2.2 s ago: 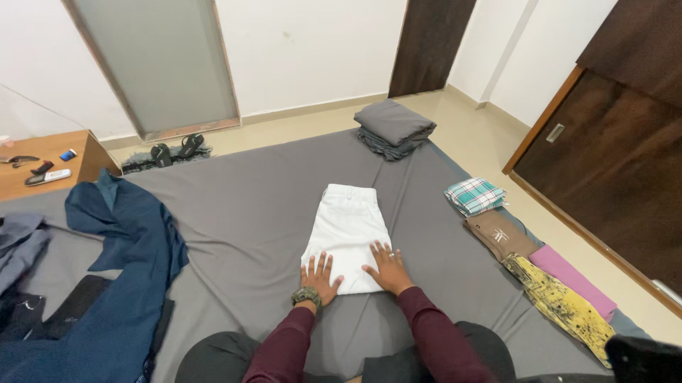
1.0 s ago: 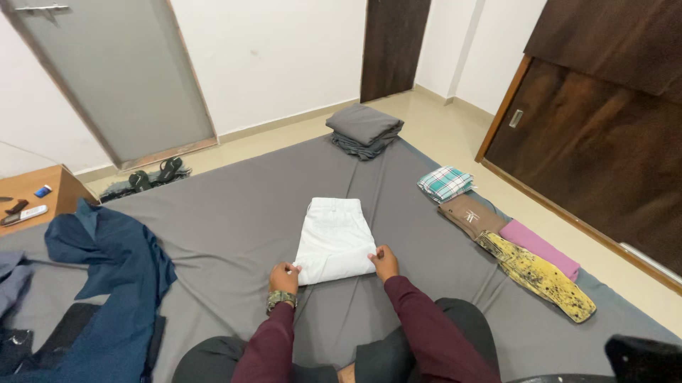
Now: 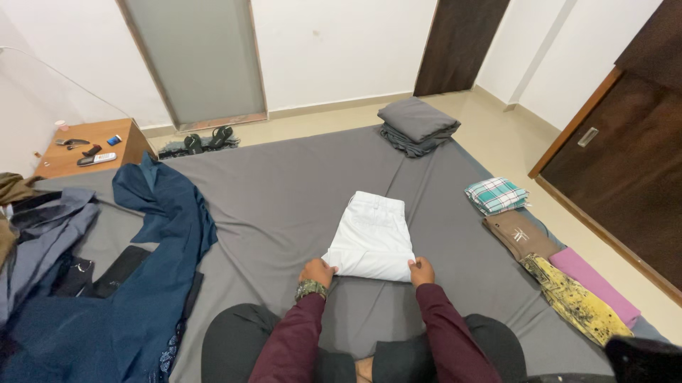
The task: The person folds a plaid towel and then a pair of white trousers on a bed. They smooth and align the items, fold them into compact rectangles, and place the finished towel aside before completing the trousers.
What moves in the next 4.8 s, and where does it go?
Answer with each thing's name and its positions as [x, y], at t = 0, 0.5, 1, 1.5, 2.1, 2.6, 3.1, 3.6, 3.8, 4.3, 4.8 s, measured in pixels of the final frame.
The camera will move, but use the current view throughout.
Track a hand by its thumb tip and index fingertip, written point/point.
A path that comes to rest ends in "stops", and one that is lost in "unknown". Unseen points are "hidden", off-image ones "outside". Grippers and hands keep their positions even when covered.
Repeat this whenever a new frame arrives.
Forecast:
left hand: [337, 269]/[328, 270] [334, 263]/[328, 264] [334, 262]/[330, 262] [338, 259]/[330, 258] [339, 244]/[334, 249] [341, 248]/[329, 248] [337, 250]/[332, 251] [335, 253]/[329, 257] [333, 246]/[328, 249] [336, 257]/[331, 258] [325, 255]/[321, 255]
right hand: [407, 255]/[411, 258] [407, 260]/[415, 267] [415, 258]/[417, 263] [413, 256]/[416, 259] [411, 252]/[416, 255] [413, 245]/[414, 250] stops

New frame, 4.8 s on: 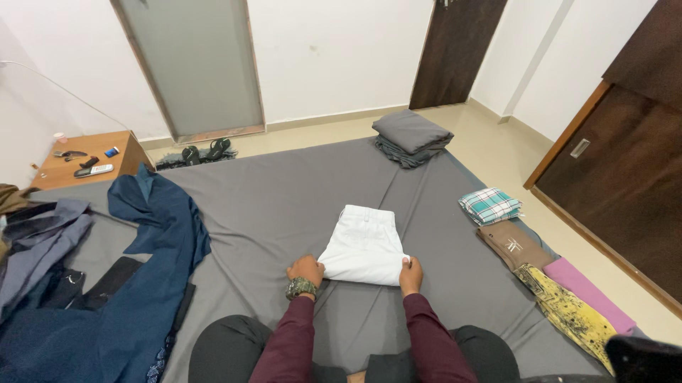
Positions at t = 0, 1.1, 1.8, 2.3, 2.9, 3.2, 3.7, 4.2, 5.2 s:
white trousers: [363, 247] [363, 248] [363, 247] [363, 242] [368, 262] [366, 261] [362, 258] [362, 263] [359, 263]
left hand: [317, 264]/[314, 264] [330, 254]/[324, 253] [344, 286]/[344, 256] [330, 273]/[338, 256] [336, 262]/[335, 249] [330, 249]/[314, 247] [330, 252]/[326, 262] [336, 256]/[325, 245] [348, 259]/[343, 244]
right hand: [404, 252]/[404, 254] [399, 251]/[403, 247] [373, 294]/[373, 260] [397, 276]/[389, 264] [406, 269]/[402, 258] [399, 252]/[407, 246] [397, 259]/[406, 262] [393, 255]/[401, 245] [352, 261]/[355, 244]

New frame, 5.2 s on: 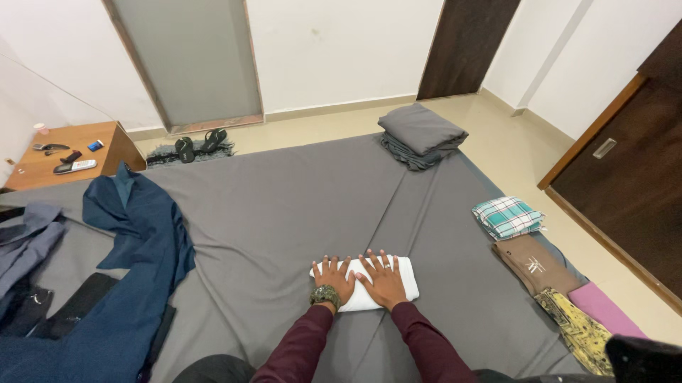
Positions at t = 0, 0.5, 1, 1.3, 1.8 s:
left hand: [353, 273]/[348, 256] [352, 270]/[346, 253] [368, 305]/[360, 267] [367, 313]/[360, 270] [369, 305]/[361, 269]
right hand: [357, 276]/[361, 256] [357, 271]/[362, 252] [361, 273]/[364, 251] [370, 282]/[374, 258] [370, 282]/[374, 258]

